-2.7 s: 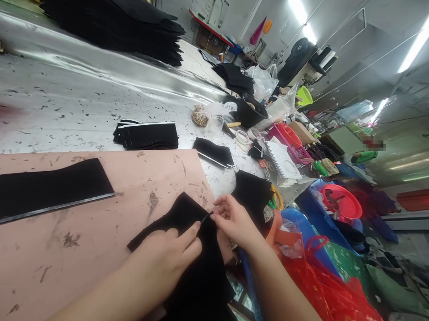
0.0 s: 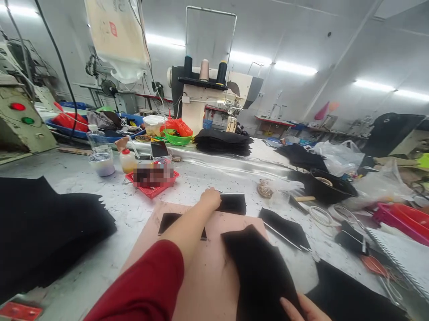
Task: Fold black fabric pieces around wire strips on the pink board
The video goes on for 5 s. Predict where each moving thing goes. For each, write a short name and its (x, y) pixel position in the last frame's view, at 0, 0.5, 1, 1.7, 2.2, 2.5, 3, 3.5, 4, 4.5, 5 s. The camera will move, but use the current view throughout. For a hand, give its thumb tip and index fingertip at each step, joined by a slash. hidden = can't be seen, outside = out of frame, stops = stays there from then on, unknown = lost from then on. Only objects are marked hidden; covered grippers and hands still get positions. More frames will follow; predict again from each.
small black fabric strip: hidden (254, 223) (260, 229) (260, 229) (260, 229) (260, 229) (234, 221) (259, 227) (268, 227) (266, 226) (262, 225)
large black fabric panel: hidden (252, 259) (258, 270) (258, 270) (258, 270) (258, 270) (251, 279) (271, 274) (270, 271) (267, 271) (263, 269)
small black fabric strip with taped edge: (231, 203) (237, 200) outside outside outside outside stops
left hand: (221, 200)/(218, 194) (233, 201)/(232, 203) unknown

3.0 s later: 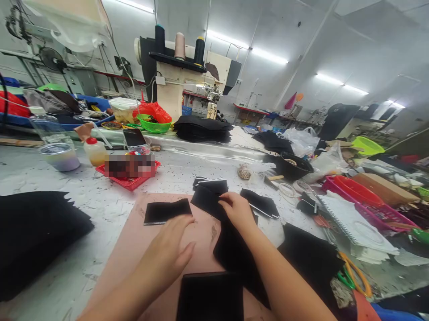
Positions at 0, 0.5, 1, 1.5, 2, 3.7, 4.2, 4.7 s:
small black fabric strip: (218, 203) (240, 205) (248, 204) (246, 204) (243, 204) hidden (220, 223) (220, 222)
large black fabric panel: (235, 250) (251, 241) (250, 239) (248, 240) (244, 239) hidden (223, 257) (224, 258)
small black fabric strip with taped edge: (210, 298) (210, 298) (210, 298) (210, 298) (210, 298) outside outside outside
left hand: (192, 239)/(196, 219) (242, 268)/(241, 267) (242, 261)/(239, 261) (233, 234)/(232, 237) unknown
right hand: (222, 202)/(218, 199) (303, 284)/(296, 275) (286, 270)/(286, 286) (301, 312)/outside (276, 268)/(267, 252) unknown

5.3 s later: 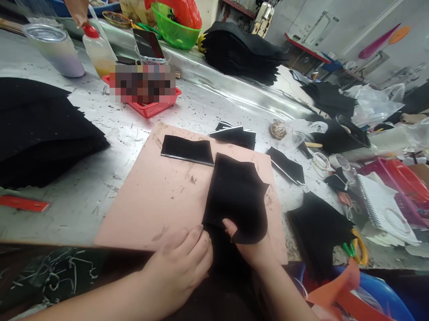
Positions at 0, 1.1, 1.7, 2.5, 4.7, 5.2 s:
small black fabric strip with taped edge: (227, 255) (236, 252) (243, 246) (240, 242) hidden hidden
small black fabric strip with taped edge: (188, 150) (188, 150) (188, 150) (188, 150) hidden (220, 176)
large black fabric panel: (319, 232) (319, 232) (319, 232) (319, 232) (319, 232) (298, 218)
left hand: (207, 262)/(211, 244) (213, 265)/(213, 242) (228, 267)/(232, 244) (238, 270)/(251, 244) unknown
right hand: (224, 217)/(232, 195) (253, 219)/(250, 213) (248, 219)/(248, 210) (260, 224)/(260, 213) (337, 228)/(323, 224) (321, 194)/(317, 188)

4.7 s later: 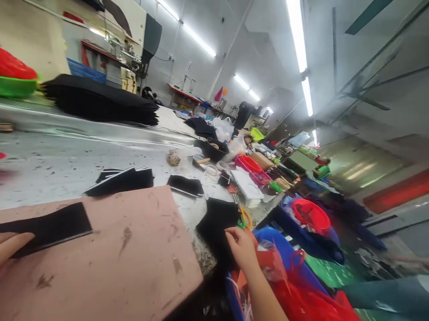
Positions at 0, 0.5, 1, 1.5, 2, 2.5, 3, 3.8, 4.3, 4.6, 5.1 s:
small black fabric strip with taped edge: hidden (118, 248) (121, 278) (117, 281) (116, 281) (118, 280) (121, 285) (122, 278) (119, 277) (121, 271) (123, 262)
large black fabric panel: (218, 225) (214, 234) (201, 272) outside outside outside outside (152, 314) (153, 304) (152, 309) (150, 313)
right hand: (227, 231)/(223, 231) (218, 205)/(214, 202) (205, 269)/(205, 278) outside outside outside (149, 277)/(148, 282) (162, 257)/(168, 242) (165, 255)/(171, 245) (163, 255)/(169, 247) (166, 252)/(168, 249)

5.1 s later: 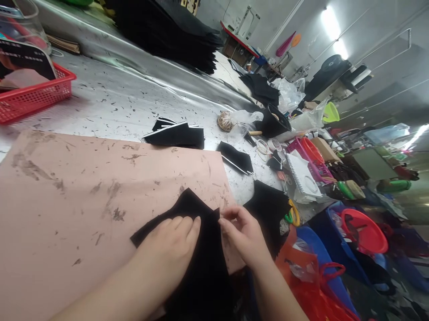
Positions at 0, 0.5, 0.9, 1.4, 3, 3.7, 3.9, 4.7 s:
small black fabric strip with taped edge: (173, 211) (173, 211) (174, 210) (174, 209) (171, 221) (162, 228) stops
large black fabric panel: (204, 272) (203, 285) (204, 276) (201, 274) (210, 305) (184, 260) stops
small black fabric strip with taped edge: (170, 134) (170, 134) (170, 134) (170, 134) (170, 134) (162, 142) (149, 152) outside
left hand: (180, 247)/(198, 221) (183, 240)/(197, 227) (185, 236)/(191, 238) (185, 235)/(191, 236) (192, 294)/(193, 244) unknown
right hand: (221, 221)/(221, 218) (220, 237)/(225, 237) (216, 214)/(222, 214) (215, 214)/(219, 216) (202, 241)/(197, 211) (147, 142)/(141, 135) (143, 148)/(138, 155) (170, 316)/outside

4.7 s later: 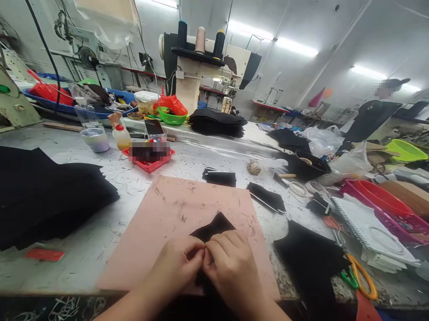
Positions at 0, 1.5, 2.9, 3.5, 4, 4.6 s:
small black fabric strip with taped edge: (213, 227) (205, 188) (203, 198) (205, 195) stops
large black fabric panel: (208, 290) (192, 215) (199, 228) stops
small black fabric strip with taped edge: (203, 278) hidden (200, 282) (206, 281) (209, 279) (189, 273)
right hand: (213, 247)/(208, 259) (201, 219)/(197, 206) (202, 243)/(203, 224) (206, 244)/(204, 225) (223, 250)/(221, 233) (224, 251)/(221, 235)

